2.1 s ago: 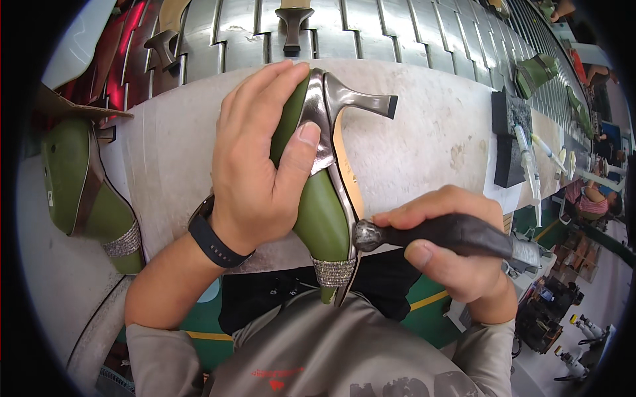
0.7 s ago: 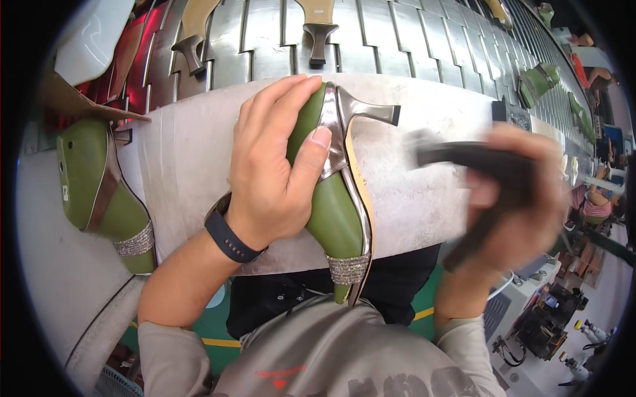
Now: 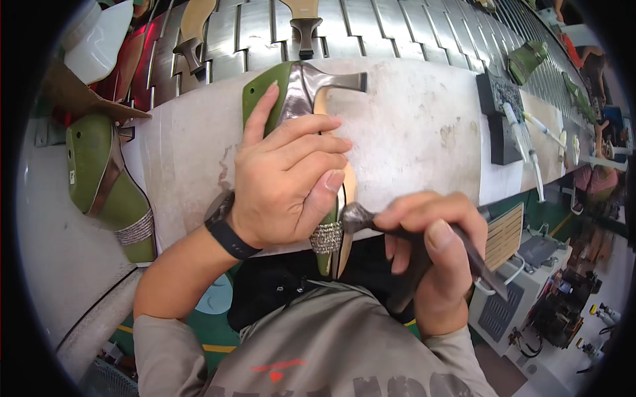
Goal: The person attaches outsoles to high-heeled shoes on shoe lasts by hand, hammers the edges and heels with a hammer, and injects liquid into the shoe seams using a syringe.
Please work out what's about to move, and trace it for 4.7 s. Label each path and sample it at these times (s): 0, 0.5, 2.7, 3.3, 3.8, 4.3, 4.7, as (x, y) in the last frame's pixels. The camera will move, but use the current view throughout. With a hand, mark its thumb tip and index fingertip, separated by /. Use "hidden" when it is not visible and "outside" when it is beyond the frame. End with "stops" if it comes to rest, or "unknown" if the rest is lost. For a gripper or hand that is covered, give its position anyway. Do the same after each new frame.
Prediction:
green-lasted high-heeled sandal: (308, 164) (305, 167) (328, 192) stops
black cobbler's hammer: (422, 236) (425, 228) (416, 121) stops
left hand: (339, 166)/(340, 162) (333, 154)/(334, 155) (307, 112)/(318, 80) stops
right hand: (434, 222)/(416, 220) (422, 214)/(399, 204) (351, 147)/(350, 91) stops

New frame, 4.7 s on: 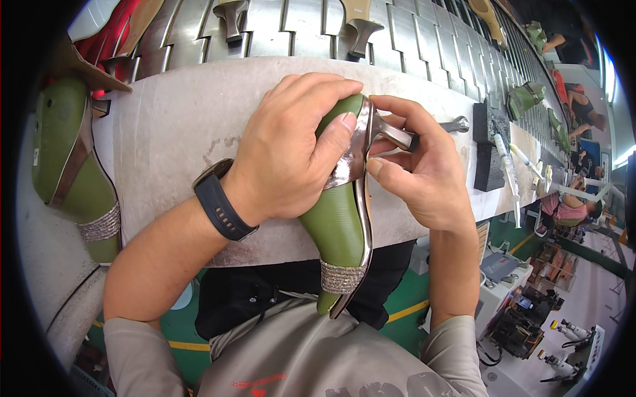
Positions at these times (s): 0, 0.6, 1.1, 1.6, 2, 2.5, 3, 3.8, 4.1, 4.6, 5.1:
green-lasted high-heeled sandal: (338, 200) (332, 200) (306, 228) (526, 44) (472, 46) (472, 40) stops
black cobbler's hammer: (422, 141) (422, 141) (422, 141) (426, 144) (413, 140) (425, 143) (427, 145) (442, 146) stops
green-lasted high-heeled sandal: (75, 169) (75, 169) (75, 169) (75, 169) (75, 169) (75, 169) (189, 3) outside stops
green-lasted sandal upper: hidden hidden outside outside outside outside outside outside outside (237, 76) (222, 147)
tan outsole with heel: (358, 14) (358, 14) (358, 14) (358, 14) (358, 14) (358, 14) (358, 14) outside (389, 12) (392, 49) (414, 105)
left hand: (342, 117)/(355, 83) (338, 118)/(348, 85) (257, 211)/(238, 142) (524, 45)/(538, 22) (472, 45)/(485, 25) unknown
right hand: (376, 157)/(377, 101) (355, 156)/(367, 100) (340, 177)/(347, 140) (438, 136)/(452, 118) (412, 147)/(426, 138) (420, 145)/(430, 136) (422, 145)/(430, 139) (393, 32)/(397, 42) (397, 29)/(387, 21) (373, 57)/(370, 57) (374, 166)/(387, 144)

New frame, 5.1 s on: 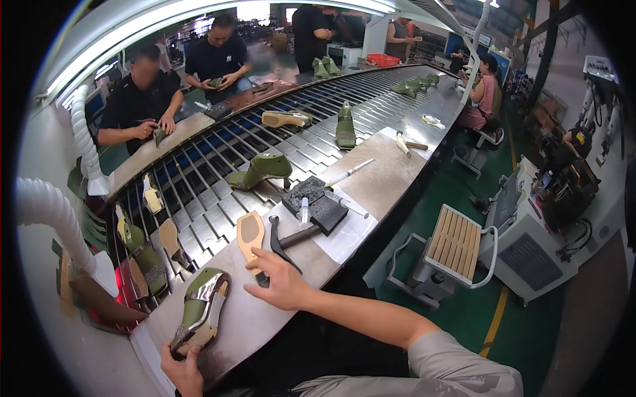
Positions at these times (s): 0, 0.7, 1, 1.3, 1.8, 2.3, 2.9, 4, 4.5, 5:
green-lasted sandal upper: (201, 310) (248, 314) (254, 303) (233, 284) (200, 287) (234, 279) (210, 295) (223, 290) (232, 284) (234, 278)
tan outsole with heel: (252, 241) (249, 248) (258, 244) (262, 238) (288, 278) (318, 302) (249, 310) (251, 302) (261, 270) (261, 254)
left hand: (196, 347)/(180, 338) (265, 362)/(255, 354) (279, 353)/(289, 338) (209, 299)/(201, 268) (157, 260)/(162, 233) (220, 258)/(216, 229) (218, 310)/(225, 253) (228, 296)/(230, 248) (187, 232)/(228, 214) (205, 241)/(218, 209)
right hand: (251, 279)/(253, 267) (248, 268)/(265, 280) (255, 269)/(272, 280) (251, 269)/(267, 276) (310, 310)/(312, 298) (314, 316)/(305, 318) (259, 320)/(260, 328) (258, 311)/(257, 319) (262, 265)/(252, 274) (257, 242)/(250, 257)

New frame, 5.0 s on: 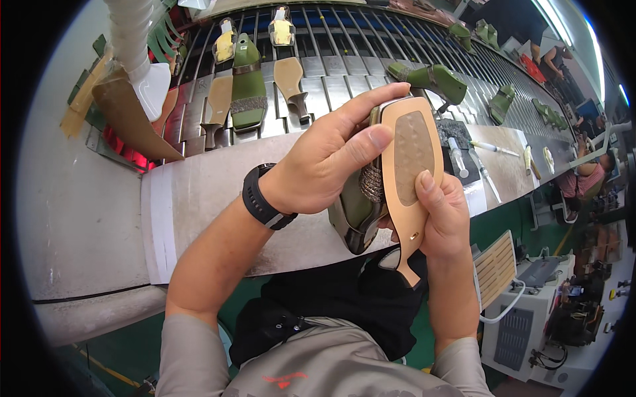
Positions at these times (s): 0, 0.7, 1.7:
green-lasted sandal upper: (360, 189) (300, 245) (308, 162)
tan outsole with heel: (410, 179) (335, 279) (282, 201)
left hand: (388, 123)/(402, 89) (295, 254)/(332, 210) (270, 102)/(299, 104)
right hand: (428, 166)/(391, 172) (335, 291)/(340, 289) (308, 219)/(320, 240)

